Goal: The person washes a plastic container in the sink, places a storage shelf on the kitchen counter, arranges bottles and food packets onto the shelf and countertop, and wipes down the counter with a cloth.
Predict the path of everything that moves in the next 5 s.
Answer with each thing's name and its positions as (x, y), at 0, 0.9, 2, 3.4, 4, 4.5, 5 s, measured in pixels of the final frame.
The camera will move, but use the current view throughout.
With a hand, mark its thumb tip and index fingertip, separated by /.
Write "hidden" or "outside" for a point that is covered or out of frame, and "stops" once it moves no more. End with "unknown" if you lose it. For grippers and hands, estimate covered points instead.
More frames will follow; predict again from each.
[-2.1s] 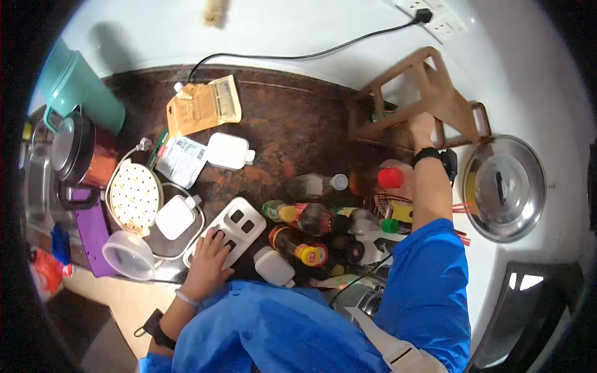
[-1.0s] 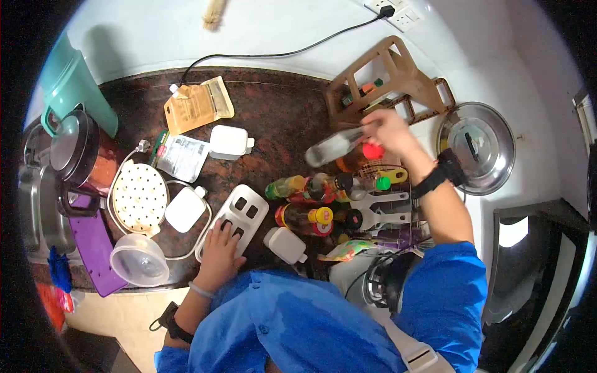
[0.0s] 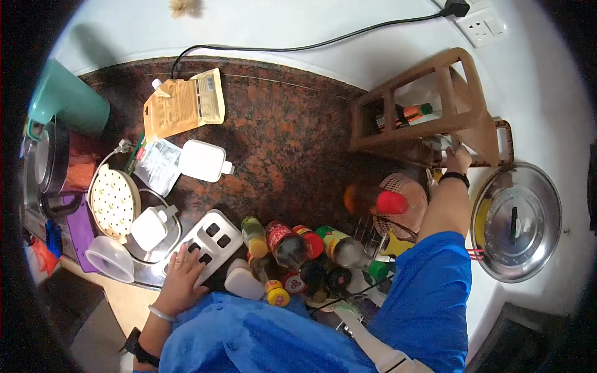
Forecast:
clear bottle with white cap: (438, 144) (427, 164) hidden hidden hidden hidden hidden
dark sauce bottle with red label: (289, 247) (289, 247) (390, 178) (421, 138) (417, 154) (417, 154) hidden
clear bottle with green cap: (345, 250) (345, 250) (345, 250) (345, 250) (345, 250) (346, 259) (420, 174)
right hand: (448, 149)/(454, 147) (388, 211)/(408, 210) (440, 189)/(448, 178) (456, 125)/(458, 123) (445, 159)/(447, 170) (369, 270)/(380, 253) (459, 177)/(470, 176)

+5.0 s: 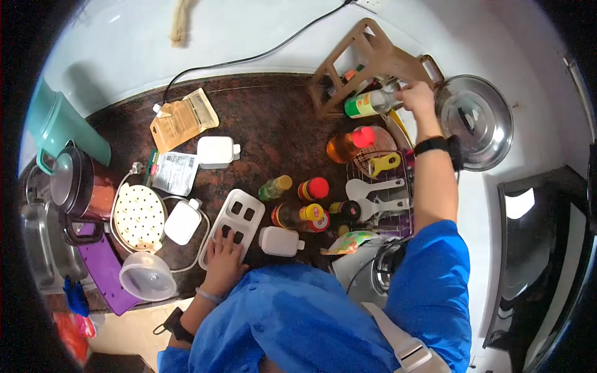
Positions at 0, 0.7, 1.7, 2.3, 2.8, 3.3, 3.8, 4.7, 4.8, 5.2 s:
clear bottle with green cap: (370, 104) (358, 96) stops
brown sauce bottle with yellow cap: (296, 214) (296, 214) (347, 138) (353, 100) (340, 83) stops
small green bottle with gold cap: (274, 188) (274, 188) (274, 188) (274, 188) (274, 188) (274, 188) (264, 178) (378, 107) (374, 107) (369, 109)
left hand: (244, 269)/(240, 247) (246, 266)/(241, 243) (242, 262)/(237, 242) (241, 262)/(237, 241) (241, 258)/(237, 238) (242, 258)/(238, 238) (241, 260)/(239, 239) (244, 253)/(241, 232) stops
right hand: (397, 95)/(405, 93) (371, 81)/(382, 81) (379, 136)/(380, 123) (367, 91)/(371, 88) (350, 73)/(353, 68) (349, 129)/(352, 122) (277, 189)/(263, 161) (388, 98)/(393, 99) (385, 97)/(391, 99) (374, 95)/(373, 95)

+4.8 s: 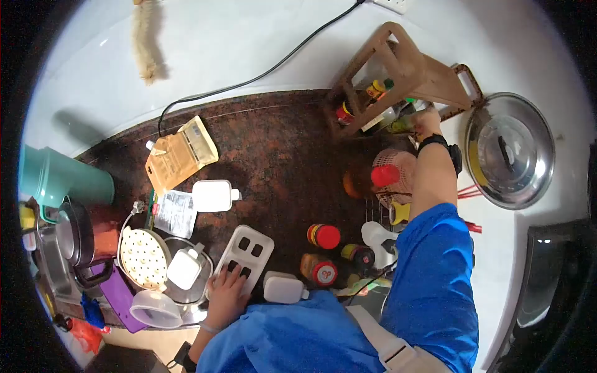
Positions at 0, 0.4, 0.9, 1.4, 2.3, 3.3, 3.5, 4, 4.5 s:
small jar with plain red lid: (323, 236) (323, 236) (323, 236) (317, 233) (402, 125) stops
white lidded seasoning box: (284, 288) (284, 288) (284, 288) (284, 288) (284, 288) (272, 267) (271, 264) (275, 240) (230, 286)
left hand: (247, 298)/(243, 278) (247, 296)/(244, 277) (247, 293)/(243, 274) (247, 291)/(246, 271) (258, 296)/(263, 263) (262, 291)/(255, 259) (261, 291)/(250, 259) (235, 285)/(214, 257) (217, 300)/(203, 283)
right hand: (414, 116)/(421, 118) (402, 111)/(401, 111) (386, 137)/(391, 138) (318, 240)/(326, 221) (399, 116)/(406, 114) (368, 131)/(376, 118) (302, 276)/(269, 230) (293, 261)/(273, 229) (239, 310)/(237, 280)

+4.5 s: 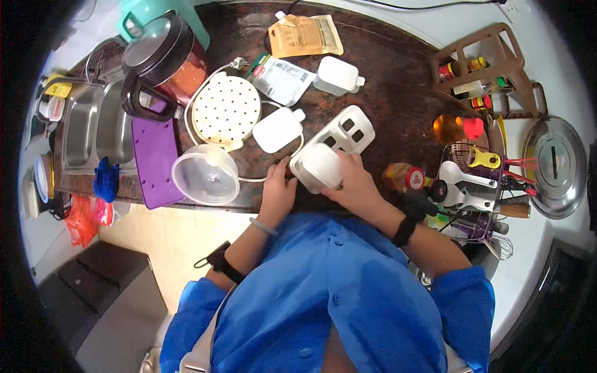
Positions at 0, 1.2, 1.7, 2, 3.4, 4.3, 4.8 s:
white lidded seasoning box: (320, 166) (322, 177) (322, 177) (322, 177) (322, 162) (326, 170) (370, 134)
white lidded seasoning box: (337, 76) (335, 71) (370, 124) (367, 119) (361, 113) (363, 120) (440, 81)
white lidded seasoning box: (277, 130) (286, 125) (349, 144) (349, 154) (340, 135) (342, 141) (403, 100)
white tray with square holes: (340, 143) (340, 143) (340, 143) hidden (331, 144) (329, 157) (374, 126)
left hand: (294, 180)/(287, 156) (278, 144)/(277, 113) (340, 152)/(365, 129) (344, 161)/(365, 145) (306, 173)/(292, 154) (312, 160)/(318, 151) (346, 120)/(358, 113)
right hand: (327, 190)/(339, 156) (356, 83)/(359, 69) (387, 137)/(390, 130) (379, 137)/(385, 128) (363, 119)/(373, 107) (379, 114)/(396, 109) (420, 191)/(423, 177)

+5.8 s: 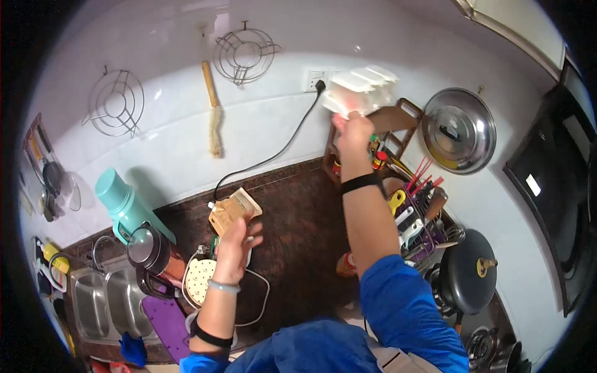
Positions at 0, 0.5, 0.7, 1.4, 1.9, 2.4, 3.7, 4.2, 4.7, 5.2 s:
white lidded seasoning box: (350, 90) (375, 104) (367, 107) (365, 111) (370, 115) stops
white lidded seasoning box: (380, 80) (398, 100) (390, 105) (391, 109) stops
white lidded seasoning box: (366, 84) (387, 102) (378, 106) (379, 111) stops
white tray with square holes: (357, 104) (384, 113) (377, 115) (377, 122) hidden hidden hidden hidden hidden hidden
green and yellow seasoning packet: (391, 272) (391, 272) (391, 272) (391, 272) (391, 272) (391, 272) (279, 237) (254, 230) stops
black-lidded jar with yellow label: (379, 251) (379, 251) (379, 251) (379, 251) (379, 251) (379, 251) (374, 251) (366, 246) (340, 212) (317, 251)
left hand: (239, 218)/(248, 211) (228, 245)/(237, 240) (226, 246)/(233, 240) (226, 255)/(233, 250) (269, 262)/(276, 255) (306, 282)/(312, 275) (267, 243)/(267, 239) (302, 263)/(282, 242) (324, 222)/(326, 210) (324, 267)/(314, 246)
right hand: (350, 112)/(349, 109) (375, 116)/(375, 114) (369, 120)/(369, 119) (369, 125)/(374, 131) (398, 100)/(399, 97) (391, 251)/(390, 240) (375, 248)/(381, 236) (362, 244)/(370, 233) (347, 220)/(339, 192) (348, 244)/(353, 230)

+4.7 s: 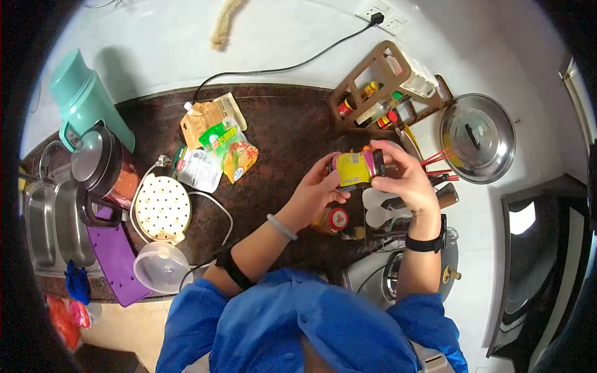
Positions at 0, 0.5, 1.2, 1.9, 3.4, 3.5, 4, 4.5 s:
green and yellow seasoning packet: (230, 149) (230, 149) (230, 149) (230, 149) (228, 150) (228, 155) (253, 130) (268, 148)
black-lidded jar with yellow label: (357, 168) (305, 198) (254, 212) (244, 239) (231, 254) stops
jar with red and white lid: (331, 220) (331, 220) (323, 214) (294, 203) (233, 223) stops
small spice bottle with yellow lid: (354, 233) (348, 230) (340, 226) (309, 210) (268, 232) stops
tan spouted pouch: (211, 118) (211, 118) (211, 118) (211, 118) (213, 117) (213, 118) (248, 118) (259, 145)
left hand: (337, 175)/(338, 157) (309, 221)/(301, 191) (260, 226)/(243, 201) (249, 251)/(236, 229) (200, 128)/(189, 134) (195, 123)/(189, 126) (235, 114)/(244, 111) (265, 147)/(259, 127)
right hand: (372, 187)/(372, 148) (349, 206)/(360, 192) (328, 237)/(340, 207) (294, 217)/(305, 190) (246, 142)/(250, 133) (246, 144)/(246, 137) (280, 121)/(280, 117) (288, 137)/(288, 136)

